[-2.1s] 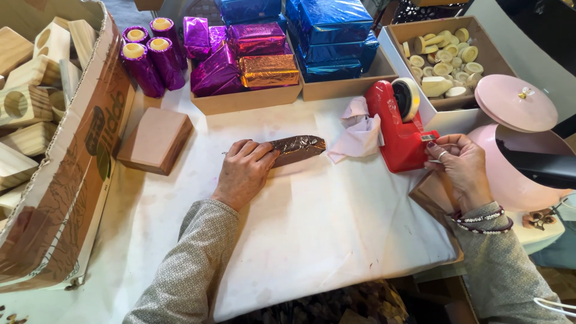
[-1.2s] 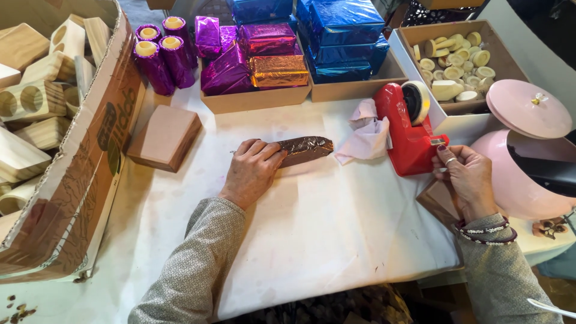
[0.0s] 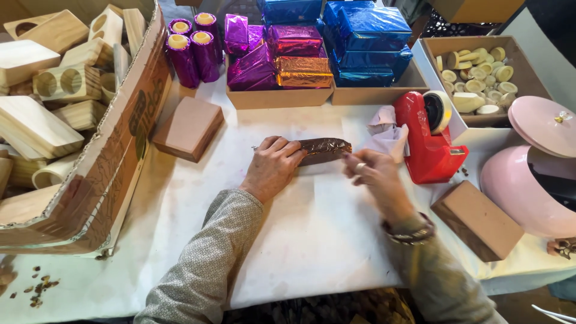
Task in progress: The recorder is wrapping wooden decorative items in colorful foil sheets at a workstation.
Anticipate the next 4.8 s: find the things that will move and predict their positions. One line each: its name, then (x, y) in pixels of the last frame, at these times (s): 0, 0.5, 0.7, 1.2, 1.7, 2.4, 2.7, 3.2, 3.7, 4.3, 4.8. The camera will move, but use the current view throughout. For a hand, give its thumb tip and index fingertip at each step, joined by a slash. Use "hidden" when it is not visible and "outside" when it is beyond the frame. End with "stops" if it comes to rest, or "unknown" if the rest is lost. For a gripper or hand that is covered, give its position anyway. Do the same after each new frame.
wooden block wrapped in copper foil: (310, 151) (309, 150) (308, 150) (308, 152) (309, 152) (306, 149) (308, 131) (340, 140) (347, 140) (345, 141) (334, 159)
left hand: (299, 159)/(302, 153) (299, 160)/(302, 153) (299, 160)/(302, 153) (296, 163)/(301, 155) (295, 162)/(300, 154) (299, 167)/(294, 127) (299, 156)/(287, 121) (304, 160)/(297, 128) (310, 164)/(301, 134) (298, 151)/(294, 123) (323, 170)/(310, 142)
right hand: (351, 157)/(348, 164) (316, 148)/(317, 155) (314, 148)/(316, 156) (313, 150)/(319, 161) (314, 159)/(322, 174) (319, 166)/(328, 176) (334, 152)/(330, 155) (354, 139)/(341, 139) (371, 131)/(351, 130) (343, 155)/(347, 143) (332, 168)/(338, 141)

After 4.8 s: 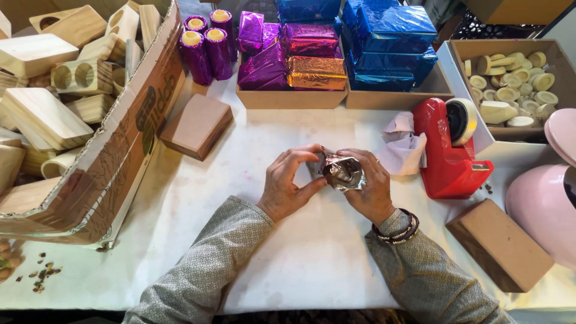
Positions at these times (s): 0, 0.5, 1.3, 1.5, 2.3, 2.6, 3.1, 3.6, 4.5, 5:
wooden block wrapped in copper foil: (338, 171) (329, 166) (327, 163) (326, 163) (327, 153) (335, 158) (327, 164) (325, 164) (327, 169) (322, 168)
left hand: (327, 181)/(314, 152) (323, 178)/(318, 165) (320, 172)/(315, 161) (319, 172)/(314, 157) (321, 175)/(308, 152) (320, 182)/(322, 155) (332, 186)/(307, 148) (322, 179)/(313, 151) (324, 173)/(319, 166) (319, 165)/(314, 160)
right hand: (337, 179)/(344, 153) (322, 185)/(332, 160) (335, 174)/(345, 157) (337, 172)/(345, 152) (331, 175)/(342, 148) (327, 187)/(335, 152) (334, 179)/(342, 151) (339, 170)/(345, 155) (340, 178)/(342, 168) (334, 177)/(333, 164)

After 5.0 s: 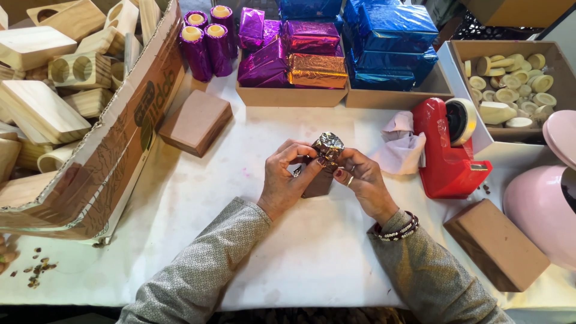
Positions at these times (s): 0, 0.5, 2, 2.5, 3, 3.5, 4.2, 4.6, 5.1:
wooden block wrapped in copper foil: (322, 165) (324, 166) (323, 166) (325, 171) (327, 176) (322, 175) (315, 180) (317, 186) (322, 182)
left hand: (320, 161)/(314, 156) (322, 165)/(310, 148) (321, 166)/(314, 139) (324, 165)/(319, 165) (321, 168)/(326, 157) (316, 162)/(316, 160) (308, 162)/(316, 163) (321, 171)/(323, 146) (325, 166)/(321, 141)
right hand: (334, 174)/(334, 160) (340, 172)/(340, 150) (337, 163)/(333, 150) (336, 165)/(341, 153) (338, 163)/(339, 156) (330, 169)/(327, 158) (334, 177)/(325, 154) (341, 173)/(334, 162) (329, 177)/(331, 147)

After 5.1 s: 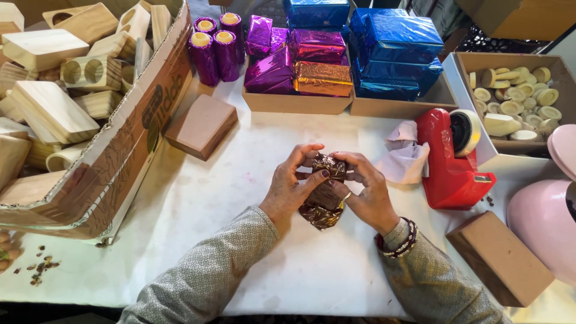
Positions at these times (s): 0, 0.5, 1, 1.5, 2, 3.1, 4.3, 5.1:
left hand: (329, 174)/(325, 150) (326, 177)/(326, 160) (320, 181)/(327, 171) (322, 179)/(331, 169) (323, 179)/(330, 171) (329, 178)/(324, 151) (321, 172)/(318, 151) (321, 176)/(317, 153)
right hand: (332, 185)/(335, 156) (332, 186)/(336, 162) (333, 187)/(337, 170) (339, 181)/(338, 169) (338, 174)/(337, 164) (340, 172)/(340, 149) (338, 174)/(332, 155) (478, 169)/(478, 172)

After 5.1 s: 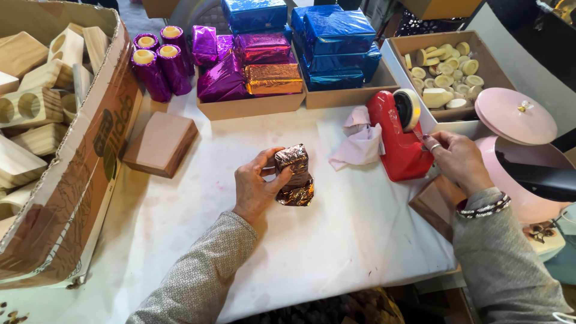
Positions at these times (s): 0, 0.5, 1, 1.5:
right hand: (430, 140)/(431, 143) (434, 133)/(429, 134) (436, 152)/(441, 147) (438, 163)/(445, 159)

